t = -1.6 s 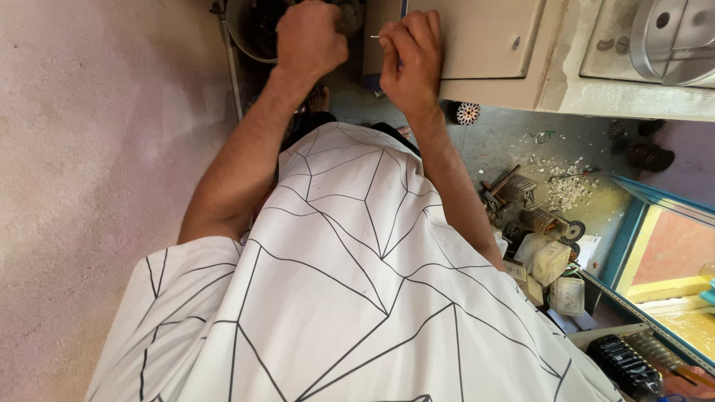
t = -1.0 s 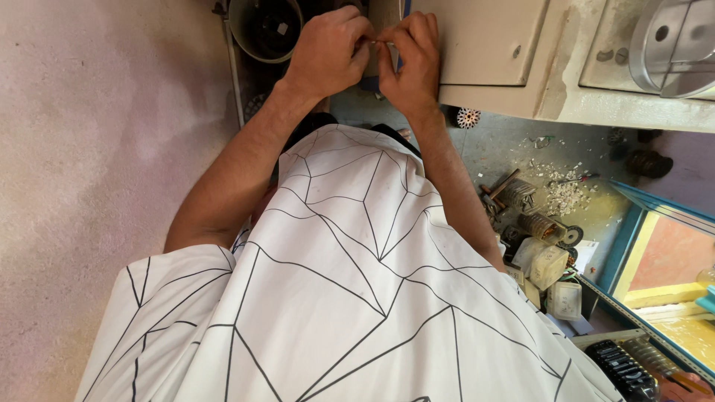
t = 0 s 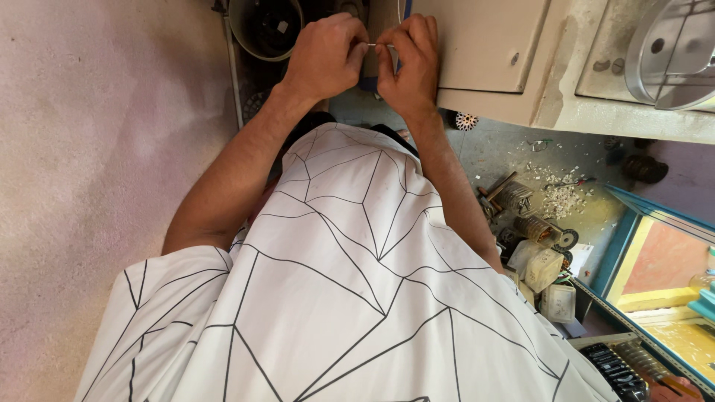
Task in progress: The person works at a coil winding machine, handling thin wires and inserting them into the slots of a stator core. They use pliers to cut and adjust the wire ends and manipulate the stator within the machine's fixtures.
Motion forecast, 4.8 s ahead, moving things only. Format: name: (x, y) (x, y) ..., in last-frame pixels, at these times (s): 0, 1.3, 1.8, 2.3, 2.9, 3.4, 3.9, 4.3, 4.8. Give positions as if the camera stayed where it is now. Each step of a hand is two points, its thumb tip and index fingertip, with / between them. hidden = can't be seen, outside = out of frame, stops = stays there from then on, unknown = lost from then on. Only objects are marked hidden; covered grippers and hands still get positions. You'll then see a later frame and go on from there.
short white wire guide tube: (380, 44) outside outside outside outside outside stops
left hand: (361, 47)/(360, 45) outside/(350, 6) unknown
right hand: (381, 46)/(384, 44) (387, 37)/(391, 32) (383, 42)/(388, 35) (384, 39)/(388, 27) outside (405, 150)/(402, 145) (481, 225)/(480, 220) (502, 261)/(498, 261) (442, 194)/(444, 192)

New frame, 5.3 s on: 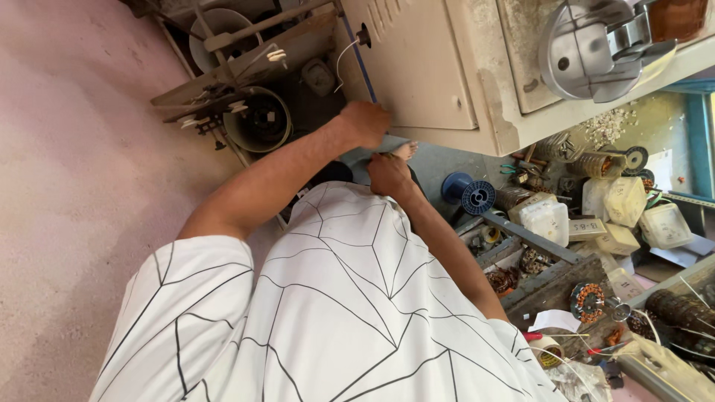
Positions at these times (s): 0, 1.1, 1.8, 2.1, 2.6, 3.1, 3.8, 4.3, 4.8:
short white wire guide tube: (338, 63) (342, 43) (340, 65) (357, 111) (337, 80) (335, 85) (332, 83) (333, 87) (335, 88)
left hand: (372, 137)/(375, 131) (320, 88)/(327, 79) (336, 105)/(343, 103) (340, 99)/(366, 76) (358, 129)/(362, 121) (355, 128)/(356, 121) (352, 121)/(353, 114) (348, 130)/(348, 124) (347, 130)/(348, 124)
right hand: (378, 179)/(376, 176) (369, 167)/(368, 165) (370, 131)/(369, 130) (366, 131)/(364, 131) (365, 127)/(364, 129) (371, 125)/(371, 121) (362, 131)/(364, 128) (358, 120)/(358, 120) (361, 119)/(357, 119)

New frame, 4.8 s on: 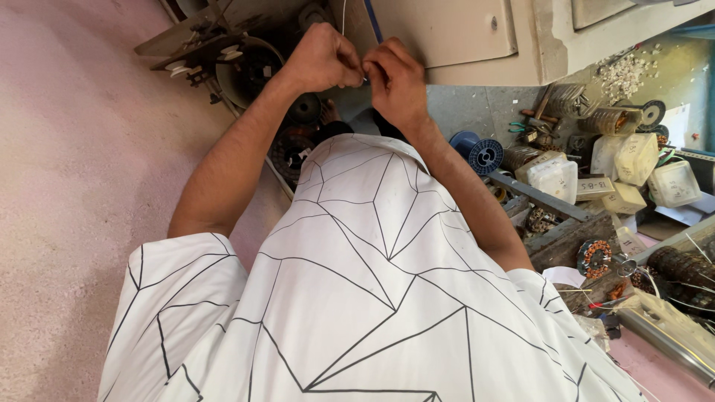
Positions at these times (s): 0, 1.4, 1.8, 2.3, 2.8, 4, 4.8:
short white wire guide tube: (344, 19) (350, 17) (351, 25) (352, 23) (355, 9) hidden hidden
long white insulation sleeve: hidden hidden hidden hidden hidden (625, 21) (709, 90)
left hand: (354, 78)/(356, 72) (366, 63)/(377, 52) (359, 72)/(358, 66) (363, 71)/(360, 66) (362, 68)/(361, 63) (311, 91)/(302, 89) (647, 51)/(636, 29)
right hand: (370, 63)/(367, 63) (380, 67)/(379, 69) (378, 69)/(378, 70) (369, 79)/(372, 80) (368, 82)/(370, 81) (650, 37)/(648, 35) outside

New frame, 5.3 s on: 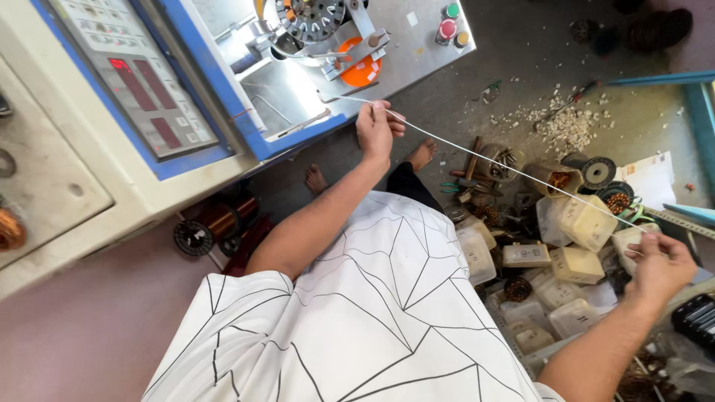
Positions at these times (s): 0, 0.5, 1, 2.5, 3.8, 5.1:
long white insulation sleeve: (503, 165) (466, 109) (427, 135) outside outside hidden
left hand: (377, 102)/(387, 107) (385, 88)/(396, 91) (411, 112)/(419, 115) (509, 0)/(498, 28) outside (446, 362)/(446, 369)
right hand: (648, 232)/(650, 235) (576, 109)/(587, 90) (305, 94)/(299, 102) outside outside outside

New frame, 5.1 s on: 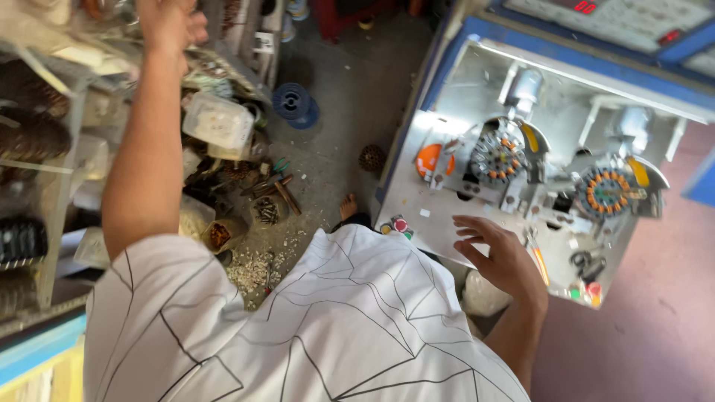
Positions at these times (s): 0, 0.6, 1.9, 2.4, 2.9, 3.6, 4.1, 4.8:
white insulation sleeve piece: hidden hidden hidden (110, 1) (214, 48) (535, 195) (507, 172) (496, 140)
left hand: outside (508, 95)/(498, 89) (175, 14)/(169, 13) unknown
right hand: (457, 245)/(455, 219) (482, 263)/(488, 236) (552, 134)/(550, 130) (483, 188)/(498, 179) (409, 134)/(418, 120) (525, 233)/(499, 220) (509, 195)/(500, 199) (495, 150)/(488, 155)

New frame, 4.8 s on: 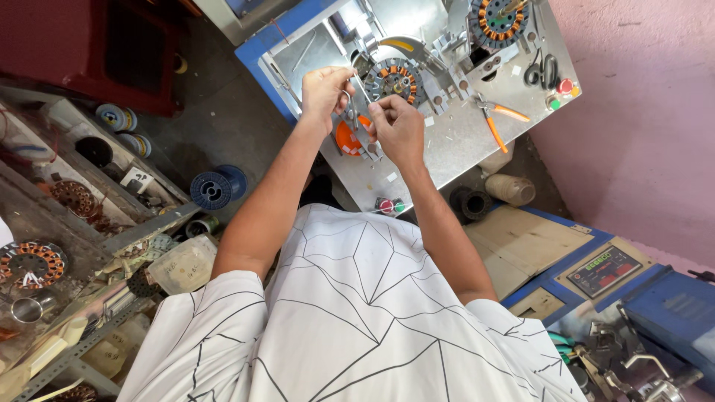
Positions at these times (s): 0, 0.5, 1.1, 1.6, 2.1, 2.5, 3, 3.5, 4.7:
white insulation sleeve piece: (364, 92) (356, 83) (399, 116) (351, 85) (350, 83) (403, 121) (401, 127) (345, 76) (352, 74)
left hand: (351, 71)/(352, 76) (355, 67)/(351, 76) (346, 58)/(343, 67) (350, 61)/(347, 68) (351, 65)/(350, 69) (349, 63)/(349, 71) (344, 57)/(341, 69) (341, 55)/(340, 64) (346, 62)/(346, 65)
right hand: (372, 104)/(372, 111) (357, 79)/(360, 84) (350, 66)/(354, 68) (356, 71)/(360, 72) (355, 69)/(359, 71) (352, 69)/(357, 69) (351, 65)/(354, 68) (351, 58)/(353, 62) (359, 66)/(359, 58)

